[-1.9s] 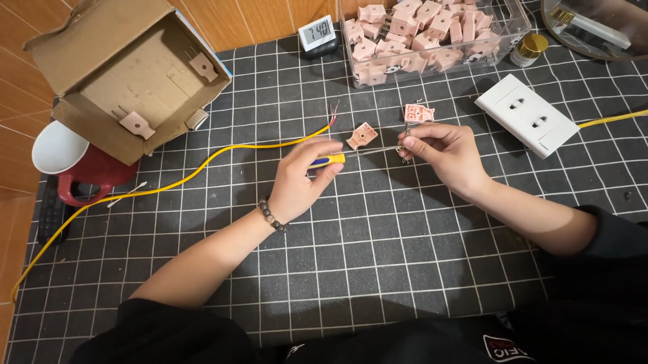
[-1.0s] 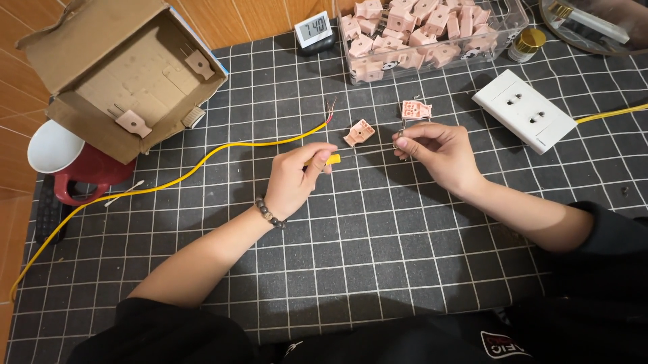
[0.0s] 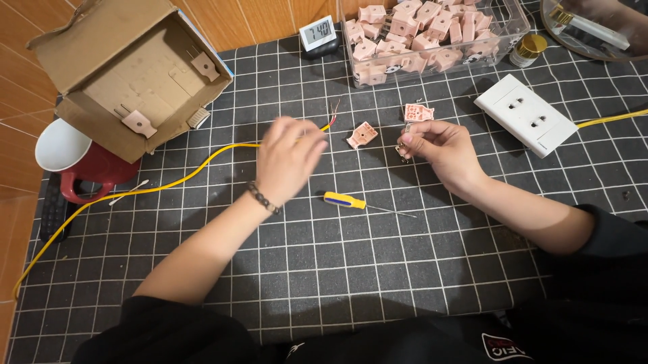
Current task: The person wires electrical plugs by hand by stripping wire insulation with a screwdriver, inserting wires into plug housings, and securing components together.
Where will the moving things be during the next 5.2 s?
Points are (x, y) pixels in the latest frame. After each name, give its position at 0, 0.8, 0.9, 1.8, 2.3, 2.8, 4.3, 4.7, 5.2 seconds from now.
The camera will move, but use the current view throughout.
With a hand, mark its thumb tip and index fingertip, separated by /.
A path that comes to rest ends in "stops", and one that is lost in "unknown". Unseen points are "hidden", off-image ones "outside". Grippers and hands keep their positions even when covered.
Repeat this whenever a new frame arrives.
yellow-handled screwdriver: (359, 204) (359, 204) (359, 204) (359, 204) (360, 202) (346, 160) (341, 167) (348, 168) (347, 160)
yellow cable with stripped end: (190, 176) (199, 199) (203, 197) (205, 197) (205, 212) stops
metal plug prong: (404, 136) (397, 144) (393, 149) (391, 160) (397, 145) (396, 145) (394, 146) (395, 147) (398, 142)
left hand: (323, 139)/(322, 134) (347, 173)/(354, 165) (350, 177)/(358, 169) (351, 185)/(359, 178) (362, 200)/(362, 181) (348, 168)/(348, 155) (346, 175)/(349, 154) (353, 180)/(353, 163) (343, 170)/(351, 166)
right hand: (403, 135)/(403, 133) (400, 143)/(393, 139) (398, 148)/(391, 144) (392, 159)/(386, 156) (397, 139)/(391, 139) (397, 139)/(393, 138) (395, 144)/(392, 144) (395, 142)/(392, 142) (399, 137)/(395, 137)

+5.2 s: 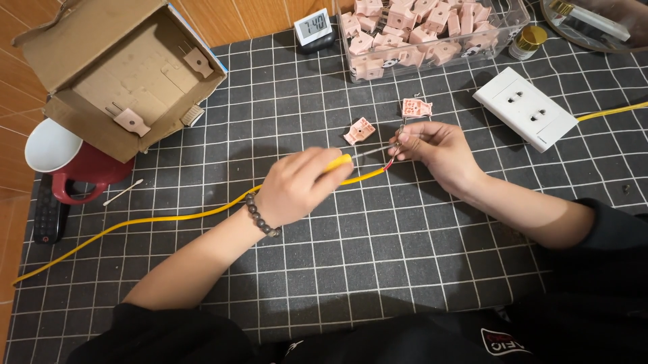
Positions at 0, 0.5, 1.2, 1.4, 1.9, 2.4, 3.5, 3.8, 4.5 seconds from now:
yellow-handled screwdriver: (345, 159) (344, 195) (338, 190) (338, 191) (332, 179) (332, 181) (334, 187) stops
metal plug prong: (397, 139) (394, 141) (385, 134) (385, 135) (375, 131) (377, 143) (381, 129) stops
left hand: (341, 169)/(349, 165) (356, 189)/(354, 184) (351, 183)/(350, 178) (352, 184)/(351, 178) (343, 173)/(341, 168) (343, 174)/(342, 169) (349, 178)/(344, 174) (350, 180)/(347, 174) (352, 184)/(350, 178)
right hand: (398, 134)/(394, 134) (401, 138)/(393, 135) (390, 150)/(388, 141) (391, 146)/(389, 144) (392, 148)/(390, 155) (392, 163)/(389, 164) (403, 153)/(400, 146) (401, 140)/(402, 134) (400, 138)/(397, 133)

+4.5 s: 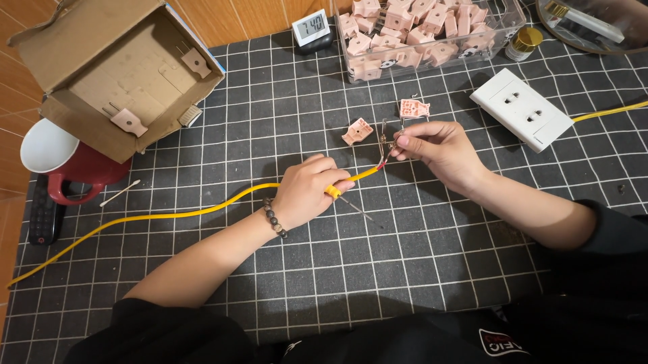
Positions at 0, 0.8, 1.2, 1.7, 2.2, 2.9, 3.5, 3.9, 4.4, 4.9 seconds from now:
yellow-handled screwdriver: (335, 193) (326, 166) (321, 159) (335, 158) (321, 164) (330, 163) (317, 135) (303, 138) stops
pink plug housing base half: (414, 108) (414, 108) (414, 108) (414, 108) (414, 108) (414, 108) (414, 108) (414, 108) (404, 130) (395, 150)
metal plug prong: (398, 140) (396, 140) (396, 140) (393, 143) (391, 147) (393, 147) (390, 146) (391, 148) (383, 132) (381, 129)
left hand: (351, 186)/(349, 180) (343, 173)/(334, 145) (325, 156)/(331, 145) (329, 160)/(338, 150) (329, 162)/(330, 149) (333, 166)/(335, 153) (316, 138)/(319, 127) (336, 158)/(335, 150) (351, 176)/(353, 179) (350, 173)/(352, 178)
right hand: (400, 140)/(397, 135) (399, 140)/(390, 138) (400, 141)/(392, 138) (397, 144)/(392, 140) (396, 148)/(392, 144) (396, 146)/(392, 144) (393, 145)/(388, 143) (396, 146)/(391, 145) (395, 140)/(389, 113) (392, 153)/(392, 139)

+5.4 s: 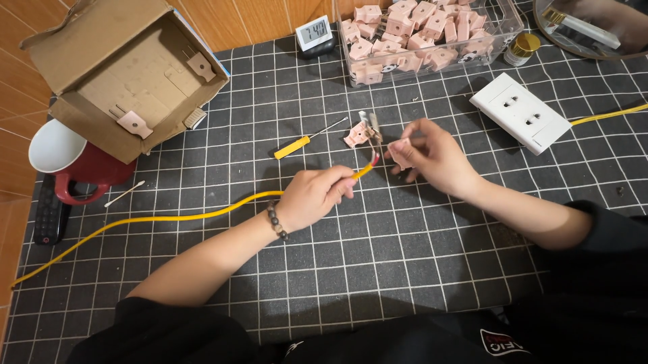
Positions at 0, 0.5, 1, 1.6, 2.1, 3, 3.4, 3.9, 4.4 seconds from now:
yellow cable with stripped end: (202, 215) (204, 223) (204, 228) (209, 232) (207, 228) (199, 234) (183, 235) (184, 237) (171, 236)
pink plug housing base half: (399, 153) (396, 151) (392, 156) (393, 157) (382, 172) (383, 181) (383, 178) (385, 173) (386, 171)
pink plug housing cover half: (357, 134) (357, 134) (357, 134) (357, 134) (357, 134) (357, 134) (363, 133) (345, 152) (335, 162)
metal plug prong: (368, 127) (383, 140) (381, 146) (384, 150) (373, 166) (376, 165) (377, 165) (380, 158) (381, 157)
metal plug prong: (376, 128) (394, 141) (393, 148) (402, 148) (387, 161) (387, 162) (387, 163) (390, 157) (391, 155)
left hand: (350, 181)/(356, 181) (354, 190)/(372, 181) (354, 192)/(371, 183) (358, 200)/(379, 189) (357, 181)/(360, 173) (376, 165)/(379, 157) (360, 148)/(365, 139) (346, 165)/(342, 156) (334, 176)/(344, 147)
right hand: (396, 143)/(402, 140) (388, 159)/(379, 146) (384, 164)/(375, 148) (389, 153)/(374, 142) (377, 166)/(363, 164) (372, 175)/(362, 173) (374, 171)/(363, 175) (379, 164)/(366, 168) (378, 164)/(366, 167)

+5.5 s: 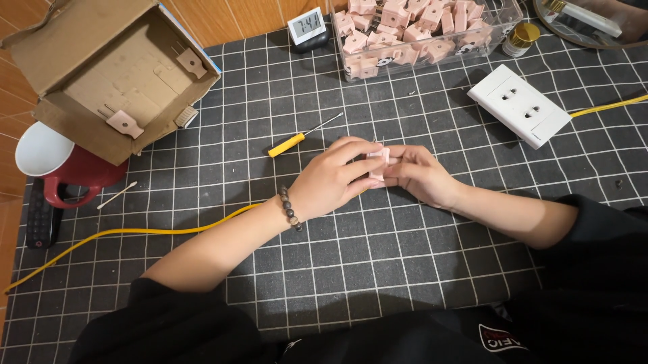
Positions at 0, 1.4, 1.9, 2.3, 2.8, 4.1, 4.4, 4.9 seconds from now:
pink plug housing base half: (379, 167) (362, 152) (364, 154) (362, 155) (368, 167) stops
pink plug housing cover half: (378, 160) (360, 150) (361, 152) (360, 153) (367, 164) stops
left hand: (378, 180)/(385, 162) (359, 141)/(359, 140) (359, 145)/(359, 142) (360, 143)/(360, 141) (366, 157)/(368, 147) stops
right hand: (381, 168)/(363, 155) (385, 180)/(385, 173) (387, 181)/(388, 175) (381, 177)/(384, 172) (374, 171)/(374, 168) (395, 123)/(392, 98) (400, 122)/(410, 94) (383, 160)/(366, 155)

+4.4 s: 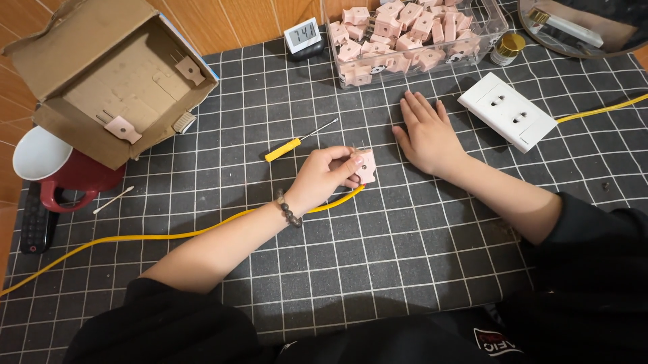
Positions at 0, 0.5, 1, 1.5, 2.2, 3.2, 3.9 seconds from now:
yellow-handled screwdriver: (296, 143) (296, 143) (298, 140) (302, 100) (339, 150) (356, 164) (354, 164)
yellow cable with stripped end: (194, 233) (195, 234) (228, 213) (221, 211) (179, 225) (201, 220) (202, 221)
pink plug housing base half: (366, 169) (368, 171) (389, 144) (394, 129) (381, 142) (376, 146) (374, 147)
pink plug housing cover half: (364, 167) (367, 169) (388, 141) (394, 127) (380, 143) (374, 147) (372, 148)
small screw: (364, 167) (368, 170) (381, 149) (394, 129) (381, 146) (374, 150) (372, 151)
left hand: (361, 159)/(364, 155) (362, 163)/(362, 156) (302, 144)/(298, 123) (285, 104)/(299, 96) (333, 156)/(340, 146) (353, 177)/(352, 158) (344, 174)/(343, 161)
right hand: (395, 130)/(404, 103) (379, 166)/(362, 162) (384, 148)/(378, 143) (390, 132)/(388, 133) (376, 154)/(373, 148) (369, 159)/(372, 153) (368, 160)/(371, 154)

